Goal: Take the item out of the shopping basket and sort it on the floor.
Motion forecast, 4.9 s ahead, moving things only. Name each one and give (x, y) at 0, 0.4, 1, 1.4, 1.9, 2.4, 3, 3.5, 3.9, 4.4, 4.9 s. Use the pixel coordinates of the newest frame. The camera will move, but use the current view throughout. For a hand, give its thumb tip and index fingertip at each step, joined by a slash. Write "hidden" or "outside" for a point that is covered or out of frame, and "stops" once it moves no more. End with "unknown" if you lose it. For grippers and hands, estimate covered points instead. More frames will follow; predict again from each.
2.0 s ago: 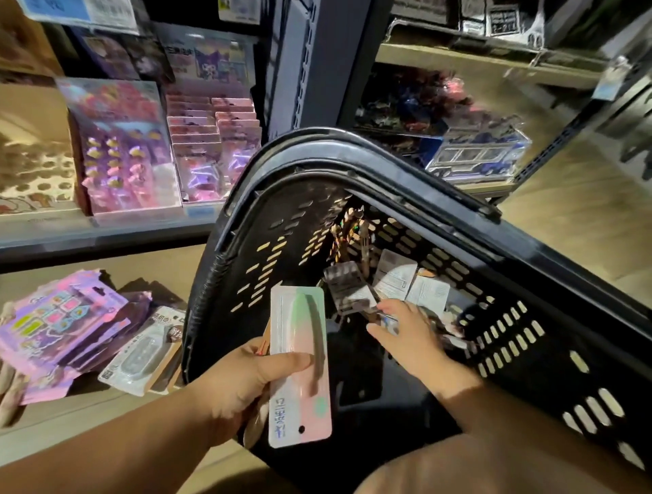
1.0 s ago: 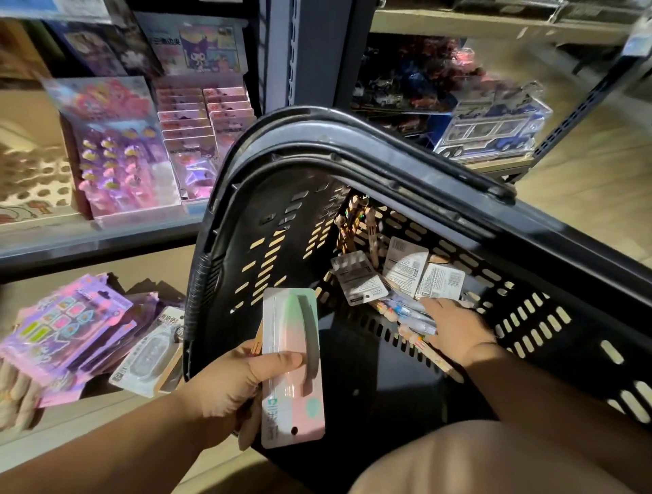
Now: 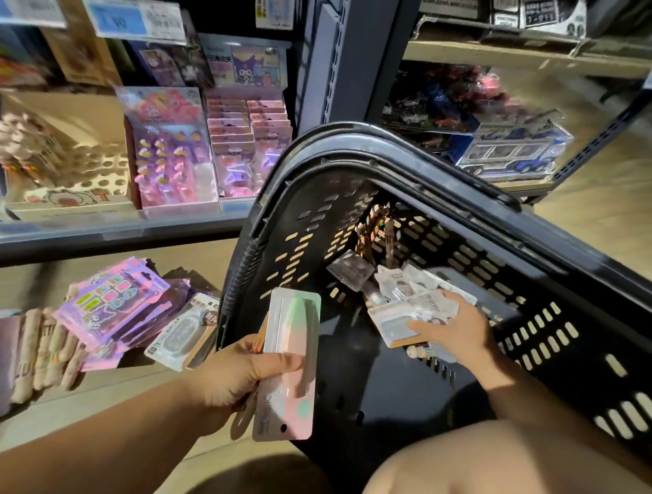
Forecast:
green and pink utility knife pack: (287, 364) (261, 366) (20, 409) outside outside outside outside stops
bunch of brown cartoon pens: (248, 397) (201, 414) outside outside outside outside outside outside outside hidden hidden
correction tape pack: (410, 319) (394, 303) (229, 386) outside outside outside (20, 292) (42, 287) (10, 297) outside outside
correction tape pack: (440, 349) (424, 355) (329, 430) outside outside outside (15, 366) (32, 361) outside outside outside
pair of small correction tape packs: (399, 282) (383, 256) (152, 288) outside outside outside (9, 249) (36, 245) (14, 252) outside outside
left hand: (301, 377)/(295, 353) (269, 388)/(275, 361) outside/(57, 399) outside outside outside outside outside/(4, 352) outside outside outside
right hand: (409, 327)/(427, 298) (403, 307)/(406, 284) (228, 381)/(233, 291) outside outside outside/(21, 300) (15, 283)/(28, 292) (35, 279)/(54, 286) (10, 286)/(21, 293) outside outside

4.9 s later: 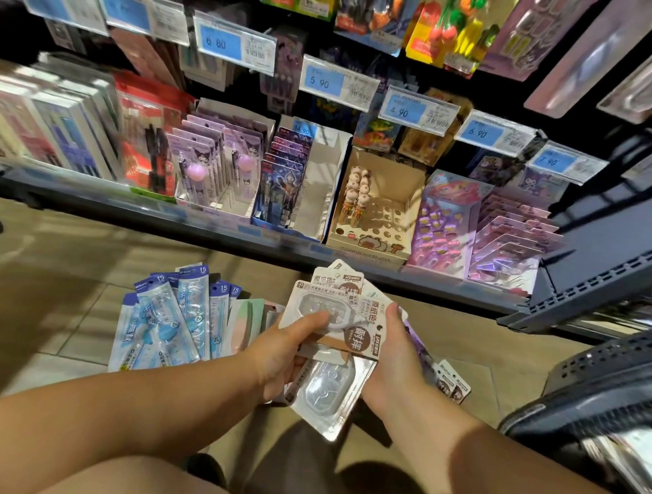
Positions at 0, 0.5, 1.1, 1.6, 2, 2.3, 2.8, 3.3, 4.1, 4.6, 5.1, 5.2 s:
correction tape pack: (333, 320) (326, 315) (317, 313) (319, 310) (325, 322) (325, 351) (349, 385) (355, 395) (332, 386) (350, 394) (381, 396) (388, 413)
correction tape pack: (328, 391) (315, 385) (316, 388) (308, 396) (306, 415) (302, 447) (329, 452) (326, 466) (312, 469) (325, 480) (320, 476) (317, 442)
pair of small correction tape packs: (346, 279) (382, 275) (355, 305) (369, 323) (368, 346) (363, 377) (399, 370) (419, 391) (418, 385) (430, 374) stops
left hand: (330, 320)/(337, 324) (320, 313)/(320, 311) (340, 324)/(328, 319) (333, 321)/(326, 322) (339, 362)/(337, 330) (349, 398)/(349, 379) (343, 433)/(360, 369) (342, 450)/(360, 384) (328, 448)/(333, 372) (337, 454)/(355, 390) (332, 478)/(328, 406) (324, 440)/(314, 388)
right hand: (386, 301)/(345, 307) (387, 297)/(393, 284) (368, 318)/(375, 306) (360, 356)/(363, 321) (354, 374)/(355, 343) (351, 398)/(354, 364) (394, 374)/(383, 359) (411, 389)/(410, 384) (420, 382)/(426, 403) (383, 379)/(381, 378) (389, 386)/(386, 379) (390, 393)/(382, 386)

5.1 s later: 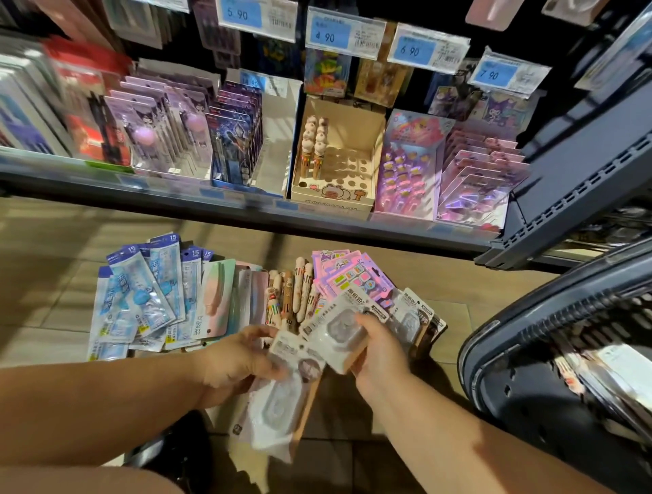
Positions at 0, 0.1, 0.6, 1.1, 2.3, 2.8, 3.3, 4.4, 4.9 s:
correction tape pack: (341, 328) (346, 341) (329, 375) (362, 400) (402, 316) (396, 321) (406, 316) stops
correction tape pack: (279, 397) (277, 371) (297, 369) (342, 394) hidden hidden hidden hidden hidden
black shopping basket: (570, 372) (570, 372) (570, 372) (570, 372) (570, 372) (570, 372) (570, 372) (570, 372) outside
left hand: (286, 395)/(289, 341) (279, 365)/(276, 327) (307, 363)/(308, 354) (336, 412)/(336, 404) (396, 333)/(385, 319) (390, 323)/(378, 316) (415, 331)/(404, 314) (468, 334)/(459, 328) (578, 358)/(556, 320)
right hand: (347, 317)/(347, 313) (346, 322)/(341, 318) (331, 358)/(333, 350) (364, 389)/(350, 395) (421, 307)/(432, 317) (413, 314)/(428, 317) (427, 307)/(431, 304) (507, 351)/(492, 346) (642, 406)/(642, 393)

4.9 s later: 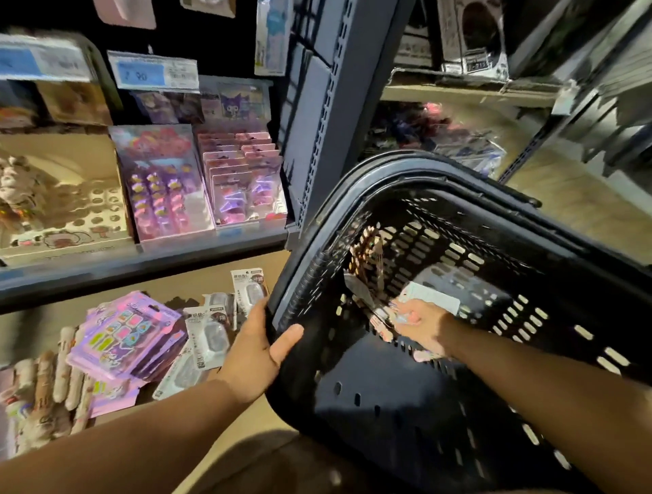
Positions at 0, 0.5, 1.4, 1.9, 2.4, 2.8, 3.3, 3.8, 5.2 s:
black shopping basket: (448, 331) (439, 328) (414, 302) (406, 293) (404, 287) stops
left hand: (304, 324)/(286, 295) (301, 314)/(292, 293) (329, 311)/(298, 285) (319, 302)/(293, 284) (321, 299)/(297, 282) (320, 304)/(294, 283) (321, 306)/(294, 283) (323, 308)/(294, 286) (323, 314)/(294, 292)
right hand: (391, 330)/(395, 318) (404, 334)/(411, 316) (433, 278)/(428, 271) (369, 300)/(385, 299) (380, 303)/(390, 299) (372, 322)/(393, 296) (377, 314)/(389, 306) (373, 316)/(383, 314) (372, 323)/(379, 314)

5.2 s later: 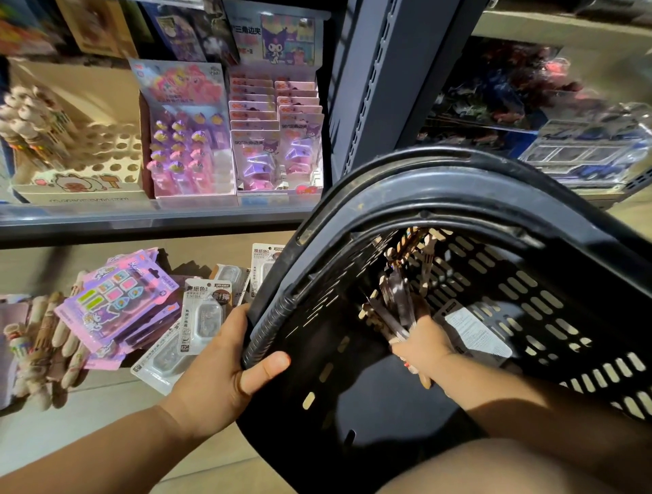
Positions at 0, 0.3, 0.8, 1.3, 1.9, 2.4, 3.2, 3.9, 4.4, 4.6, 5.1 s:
black shopping basket: (443, 326) (441, 332) (452, 361) (185, 303) stops
bunch of white correction tape packs: (395, 300) (393, 309) (370, 343) (353, 368) outside hidden hidden outside outside outside outside
bunch of beige and brown cartoon pens: (401, 344) (394, 355) (368, 392) (342, 421) outside hidden hidden outside outside outside outside
left hand: (289, 359)/(278, 302) (284, 361)/(277, 304) (288, 351)/(265, 302) (329, 383)/(304, 397) (394, 397)/(359, 354) outside/(304, 395) unknown
right hand: (395, 344)/(408, 335) (391, 354)/(406, 330) (366, 381)/(371, 385) (350, 401)/(334, 377) (385, 464)/(355, 399) outside/(313, 475) unknown

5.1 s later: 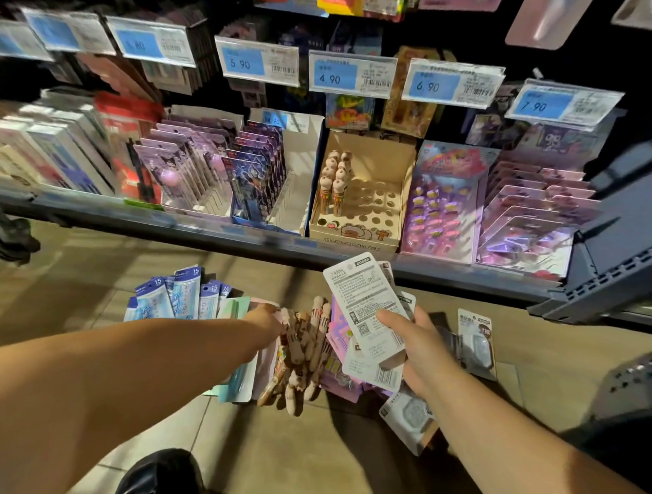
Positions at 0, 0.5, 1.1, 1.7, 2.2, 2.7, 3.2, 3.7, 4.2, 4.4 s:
bunch of white correction tape packs: (369, 316) (356, 317) (329, 315) (347, 304) (327, 307) (345, 354) (426, 381) (429, 376) (437, 373) (447, 377)
left hand: (283, 325)/(277, 308) (317, 271)/(314, 291) (343, 301)/(345, 302) (308, 279)/(316, 292) (322, 299)/(320, 285) (367, 357)/(358, 344) (423, 402)/(418, 402) (423, 409)/(404, 390) (419, 389)/(410, 372) (443, 395)/(438, 396)
right hand: (374, 316)/(381, 301) (354, 323)/(382, 304) (337, 319)/(332, 292) (372, 312)/(367, 294) (354, 308)/(352, 299) (373, 344)/(353, 346) (439, 356)/(469, 358) (439, 372)/(458, 358) (453, 381)/(450, 352) (462, 385)/(450, 355)

